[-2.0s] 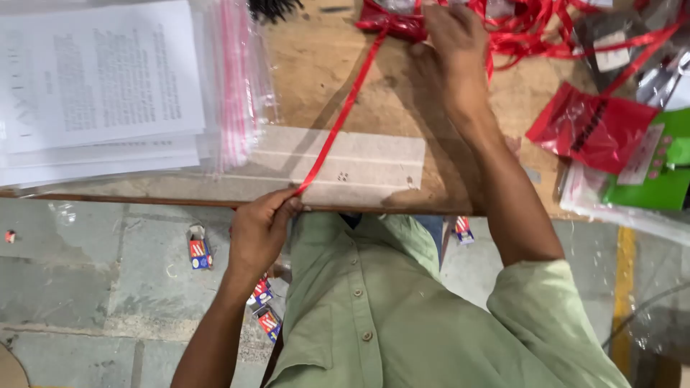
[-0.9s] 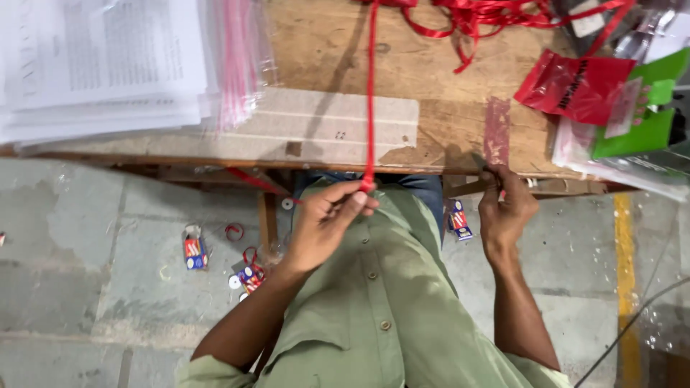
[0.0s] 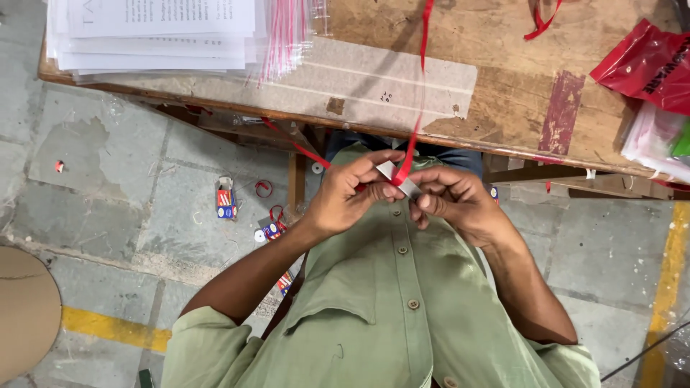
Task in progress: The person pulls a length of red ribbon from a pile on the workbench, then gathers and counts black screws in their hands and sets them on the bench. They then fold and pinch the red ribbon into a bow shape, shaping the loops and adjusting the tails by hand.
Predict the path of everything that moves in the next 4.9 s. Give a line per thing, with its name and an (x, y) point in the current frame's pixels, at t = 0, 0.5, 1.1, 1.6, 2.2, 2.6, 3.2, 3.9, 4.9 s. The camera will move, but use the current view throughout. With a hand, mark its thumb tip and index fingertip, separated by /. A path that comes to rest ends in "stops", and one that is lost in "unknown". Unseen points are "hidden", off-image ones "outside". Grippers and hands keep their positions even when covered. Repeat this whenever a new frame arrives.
long red satin ribbon: (419, 97) (412, 71) (408, 77) (402, 82) (408, 70) (450, 74) (420, 53) hidden hidden
short red ribbon piece: hidden hidden hidden hidden (291, 150) (274, 162) (291, 144) (293, 138) (269, 163)
silver cutter blade: (399, 179) (395, 176) hidden hidden (511, 132) (503, 72) (487, 67) (487, 67) (496, 90)
left hand: (390, 189)/(398, 157) (405, 183)/(415, 173) (414, 168)/(415, 163) (411, 166)/(411, 162) (382, 184)/(380, 113) (337, 221)/(347, 178) (351, 186)/(354, 156) (342, 164)/(345, 151) (298, 185)/(307, 172)
right hand: (423, 199)/(407, 182) (427, 194)/(423, 194) (433, 189)/(421, 187) (433, 181)/(415, 183) (519, 149)/(516, 162) (523, 78)/(526, 73) outside unknown

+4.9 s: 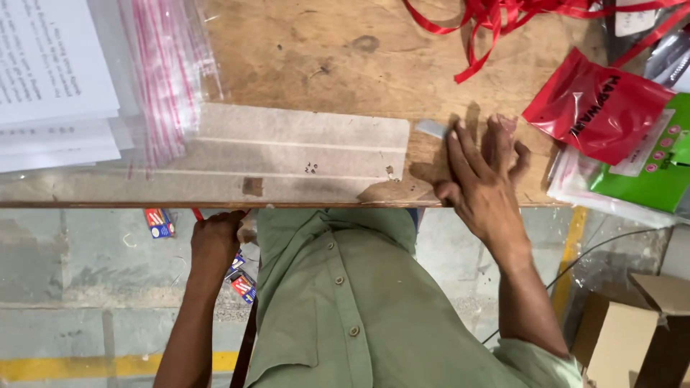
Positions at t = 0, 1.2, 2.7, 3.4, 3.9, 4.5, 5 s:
silver cutter blade: (436, 129) hidden (463, 151) stops
handful of black screws: hidden outside (300, 79) (313, 103) (305, 105) (281, 161) (281, 162)
small cluster of black screws: hidden hidden (312, 59) (302, 60) (302, 60) (302, 60) (297, 58)
several long black screws: hidden hidden (205, 53) (213, 96) stops
left hand: (238, 230)/(245, 212) (266, 256)/(266, 233) (279, 80)/(262, 38) (277, 119)/(284, 102) (270, 134)/(280, 112) (236, 149)/(286, 126) (223, 157)/(285, 126)
right hand: (439, 180)/(457, 136) outside (332, 80)/(320, 30) (318, 106)/(321, 88) (317, 112)/(317, 103) (305, 163)/(295, 134) (312, 88)/(304, 61)

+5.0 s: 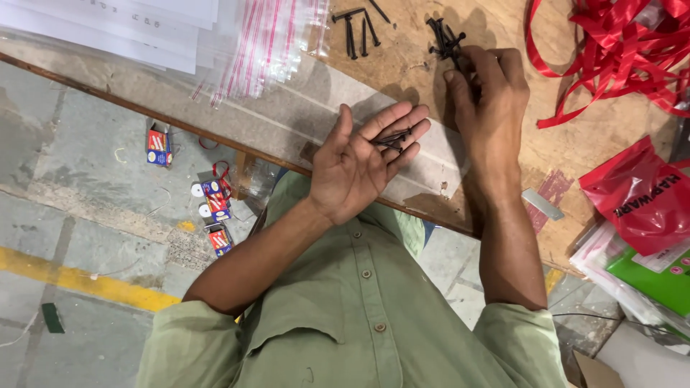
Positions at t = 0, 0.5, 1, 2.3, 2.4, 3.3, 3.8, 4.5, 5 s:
handful of black screws: (392, 139) (397, 144) (399, 160) (379, 157) (379, 157) (378, 166) (377, 164) (383, 159) (383, 162)
left hand: (340, 106)/(411, 105) (346, 114)/(413, 113) (352, 129)/(411, 126) (314, 133)/(391, 119) (313, 133)/(392, 119) (315, 133)/(397, 119) (318, 130)/(398, 119) stops
right hand: (452, 81)/(465, 51) (487, 79)/(497, 58) (499, 81)/(509, 70) (442, 133)/(442, 122) (438, 136)/(440, 126) (400, 184)/(404, 161) (418, 167)/(422, 151) (468, 58)/(474, 50) (470, 61)/(476, 54)

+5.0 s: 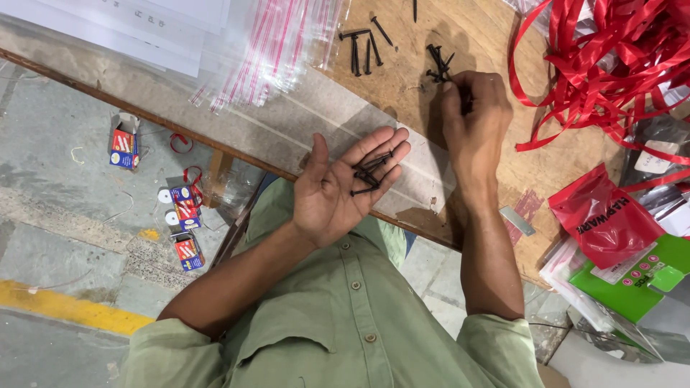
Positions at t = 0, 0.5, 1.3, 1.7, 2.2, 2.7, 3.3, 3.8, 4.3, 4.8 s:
handful of black screws: (370, 172) (372, 174) (373, 172) (377, 172) (391, 171) (380, 172) (380, 173) (385, 172) (389, 163) (394, 165)
small cluster of black screws: (440, 66) (436, 61) (436, 63) (436, 63) (436, 63) (436, 63) (449, 66) (458, 116) (447, 126) (461, 129)
left hand: (311, 134)/(391, 132) (314, 136)/(393, 133) (318, 134)/(397, 133) (326, 135)/(399, 132) (345, 131)/(413, 128) (358, 140)/(402, 130) (356, 138)/(403, 132) (360, 136)/(409, 127) (360, 123)/(415, 118) (367, 118)/(420, 119)
right hand: (450, 87)/(455, 82) (445, 89)/(440, 66) (450, 115)/(455, 108) (478, 126)/(473, 122) (471, 152)/(455, 152) (440, 118)/(448, 99) (452, 75)/(461, 70) (465, 125)/(462, 116) (456, 133)/(458, 124) (457, 142)/(460, 130)

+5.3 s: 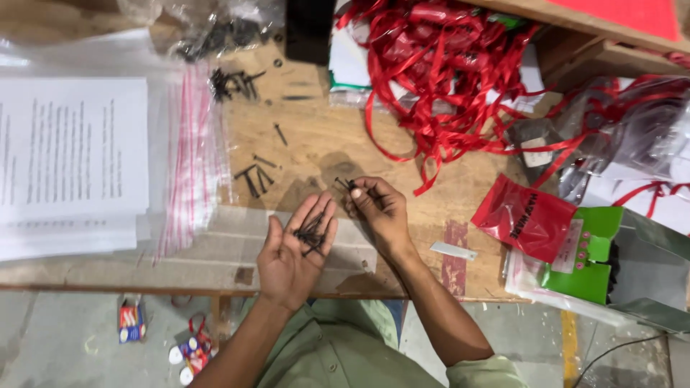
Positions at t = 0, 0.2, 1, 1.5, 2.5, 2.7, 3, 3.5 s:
handful of black screws: (310, 235) (309, 236) (312, 228) (316, 234) (315, 243) (311, 240) (312, 244) (289, 245)
left hand: (270, 214)/(316, 195) (267, 212)/(316, 194) (273, 201)/(322, 187) (276, 206)/(326, 192) (293, 214)/(323, 204) (289, 213)/(320, 203) (289, 217)/(323, 208) (258, 217)/(298, 205)
right hand: (356, 192)/(354, 184) (356, 186)/(354, 180) (354, 182)/(351, 175) (360, 185)/(357, 175) (360, 191)/(354, 180) (363, 169)/(358, 159) (392, 168)/(396, 142) (533, 175)/(524, 167)

